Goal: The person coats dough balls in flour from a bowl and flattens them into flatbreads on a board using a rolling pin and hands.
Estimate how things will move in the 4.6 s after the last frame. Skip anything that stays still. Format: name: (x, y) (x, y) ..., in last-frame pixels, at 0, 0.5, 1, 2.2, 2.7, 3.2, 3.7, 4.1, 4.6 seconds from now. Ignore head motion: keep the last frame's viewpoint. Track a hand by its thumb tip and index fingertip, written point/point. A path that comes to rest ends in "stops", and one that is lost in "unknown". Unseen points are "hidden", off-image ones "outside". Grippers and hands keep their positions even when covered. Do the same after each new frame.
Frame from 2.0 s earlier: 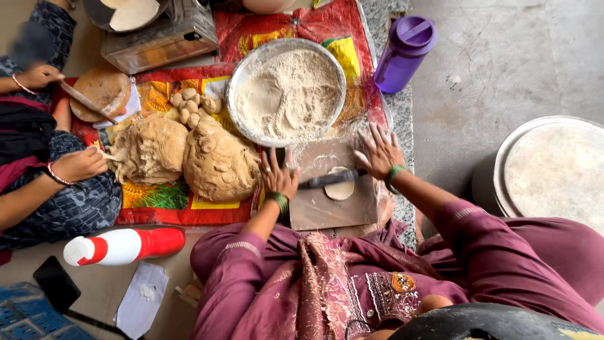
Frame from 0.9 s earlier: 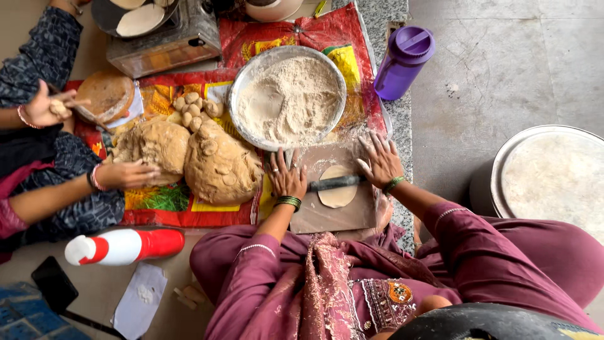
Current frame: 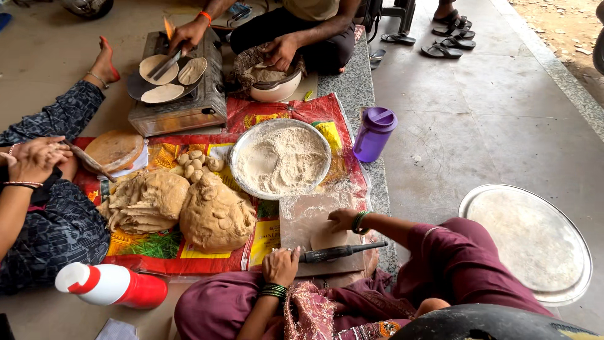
black rolling pin: (330, 253) (321, 242) (317, 237) (326, 253) (330, 250) (324, 243) (335, 235) (327, 221) (322, 210)
dough piece / flatbread: (328, 236) (298, 165) (294, 179) (328, 230) (322, 221) (328, 239) (331, 229) (328, 233) (325, 218)
left hand: (297, 248)/(290, 259) (272, 230)/(271, 244) (272, 226)/(270, 238) (289, 240)/(280, 248) (290, 235)/(280, 244) (284, 241)/(280, 249) (311, 235)/(304, 214) (301, 203)/(297, 185) (298, 192)/(294, 175)
right hand: (331, 233)/(330, 221) (304, 174)/(302, 172) (300, 169)/(302, 167) (325, 226)/(328, 206) (333, 232)/(325, 229) (352, 227)/(353, 222) (354, 217)/(352, 197) (346, 196)/(346, 179) (342, 191)/(342, 173)

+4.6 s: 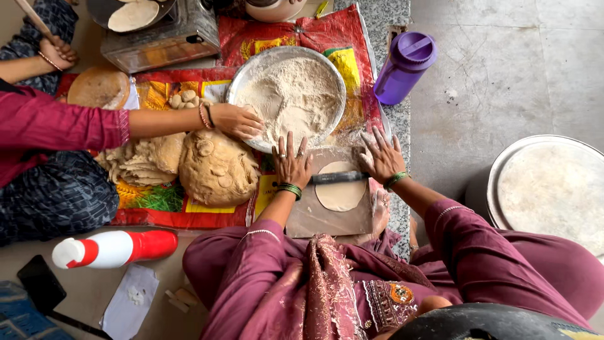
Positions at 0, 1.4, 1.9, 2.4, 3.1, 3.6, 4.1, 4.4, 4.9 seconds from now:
black rolling pin: (336, 178) (343, 233) (341, 183) (335, 173) (345, 238) (338, 248) stops
dough piece / flatbread: (340, 186) (341, 218) (343, 201) (335, 199) (336, 208) (332, 220) (298, 242) (338, 234) (333, 229)
left hand: (309, 155)/(305, 135) (305, 222)/(296, 236) (309, 158)/(303, 138) (307, 148)/(302, 128) (305, 225)/(302, 223) (273, 210)/(292, 209) (306, 217)/(307, 195) (296, 207)/(294, 196) (308, 241)/(298, 240)
right hand: (361, 156)/(363, 133) (365, 211)/(358, 207) (365, 164)/(372, 141) (360, 151)/(365, 130) (342, 185)/(347, 163) (328, 180)/(332, 175) (333, 192)/(315, 202) (349, 192)/(337, 196) (342, 204)/(340, 198)

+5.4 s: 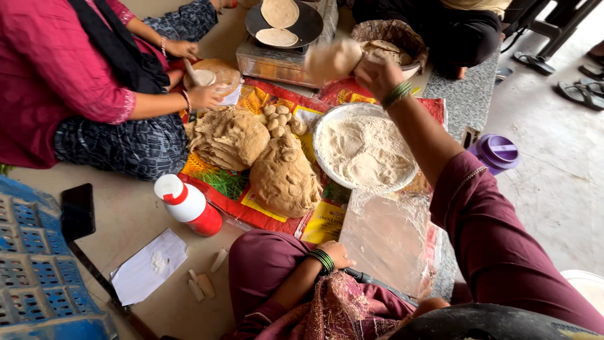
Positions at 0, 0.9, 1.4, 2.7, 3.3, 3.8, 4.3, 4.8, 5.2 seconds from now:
dough piece / flatbread: (332, 59) (331, 18) stops
dough piece / flatbread: hidden hidden hidden (336, 224) (385, 258) hidden hidden hidden hidden
small dough ball: hidden hidden hidden (325, 222) (368, 264) (336, 217) (340, 226) (330, 216) (347, 187)
left hand: (354, 263)/(340, 262) (336, 258)/(322, 258) (305, 136)/(296, 123) (332, 222)/(323, 215) (366, 263)/(372, 256) (344, 220)/(341, 209) (339, 214)/(341, 217) (324, 204)/(327, 205) (329, 196)/(324, 192)
right hand: (369, 60)/(365, 54) (395, 235)/(394, 220) (383, 220)/(384, 200) (374, 228)/(376, 204) (388, 265)/(377, 257) (406, 236)/(406, 224) (392, 267)/(393, 235) (390, 255)/(397, 227) (382, 258)/(389, 224)

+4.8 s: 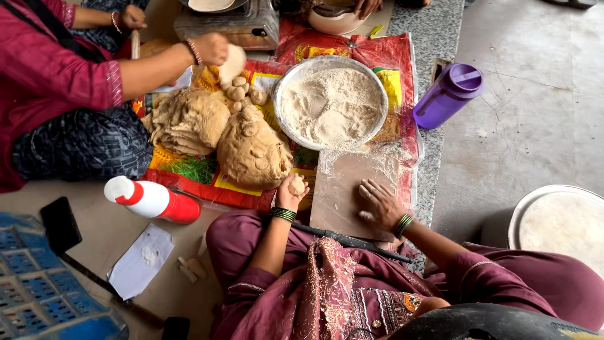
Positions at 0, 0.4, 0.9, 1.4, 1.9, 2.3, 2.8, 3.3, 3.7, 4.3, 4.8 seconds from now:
black rolling pin: (347, 241) (347, 241) (353, 238) (345, 200) (344, 190) (345, 189) (350, 193) (344, 216) (349, 219) (342, 180) (349, 175)
dough piece / flatbread: hidden hidden (389, 189) (360, 145) (346, 130) (335, 129) (340, 130) (344, 178) (352, 182) (349, 187) (354, 191)
small dough ball: (297, 186) (308, 153) stops
left hand: (292, 175)/(296, 175) (295, 166)/(291, 163) (317, 232)/(311, 220) (313, 191)/(299, 199) (309, 180)/(298, 191) (308, 182)/(297, 193) (309, 184)/(298, 195) (312, 195)/(298, 200) (310, 196)/(301, 201) (305, 162)/(294, 154) (317, 156)/(319, 133)
right hand: (360, 210)/(362, 183) (352, 215)/(354, 182) (387, 192)/(383, 177) (359, 151)/(358, 140) (342, 136)/(353, 124) (335, 136)/(338, 126) (336, 136)/(342, 128) (351, 191)/(339, 180) (349, 194)/(346, 172) (374, 166)/(382, 147) (377, 158)/(387, 138)

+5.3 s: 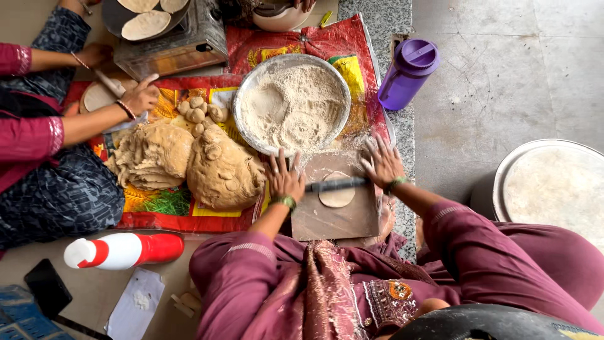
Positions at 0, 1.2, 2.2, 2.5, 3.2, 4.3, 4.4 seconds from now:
black rolling pin: (336, 184) (333, 209) (325, 190) (330, 193) (335, 217) (329, 160) (332, 165)
dough piece / flatbread: (337, 190) (341, 181) (294, 114) (302, 113) (329, 182) (333, 177) (335, 180)
left hand: (303, 171)/(297, 149) (295, 202)/(288, 216) (288, 191)/(284, 204) (291, 194)/(286, 206) (297, 206)/(289, 213) (301, 141)/(294, 121) (303, 142)/(298, 122)
right hand: (363, 157)/(370, 136) (339, 172)/(338, 161) (305, 118)/(303, 118) (309, 112)/(304, 117) (330, 200)/(324, 182) (353, 140)/(358, 117) (357, 136)/(364, 114)

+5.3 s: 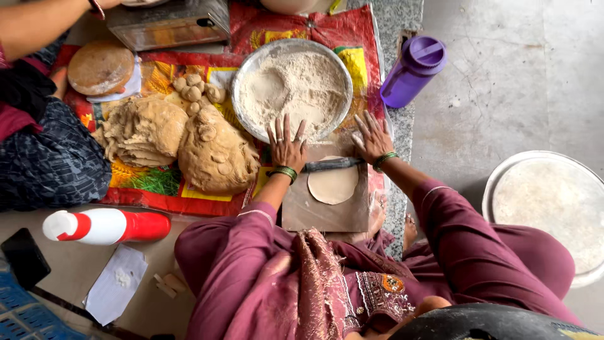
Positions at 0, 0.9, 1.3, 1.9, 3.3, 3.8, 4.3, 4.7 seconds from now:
black rolling pin: (330, 164) (329, 206) (348, 225) (336, 232) (331, 217) (333, 227) (332, 208) (329, 219)
dough piece / flatbread: (333, 180) (333, 184) (344, 191) (329, 190) (338, 192) (306, 182) (92, 83) (92, 83)
left hand: (307, 145)/(305, 124) (309, 201)/(303, 180) (317, 223)/(305, 218) (307, 217)/(297, 231) (306, 211)/(295, 215) (318, 209)/(307, 208) (306, 197)/(300, 206) (306, 200)/(296, 202)
right hand: (353, 136)/(357, 113) (352, 210)/(358, 182) (347, 176)/(353, 160) (348, 192)/(341, 197) (339, 170)/(348, 151) (303, 163)/(299, 156) (253, 147)/(247, 142) (285, 166)/(279, 157)

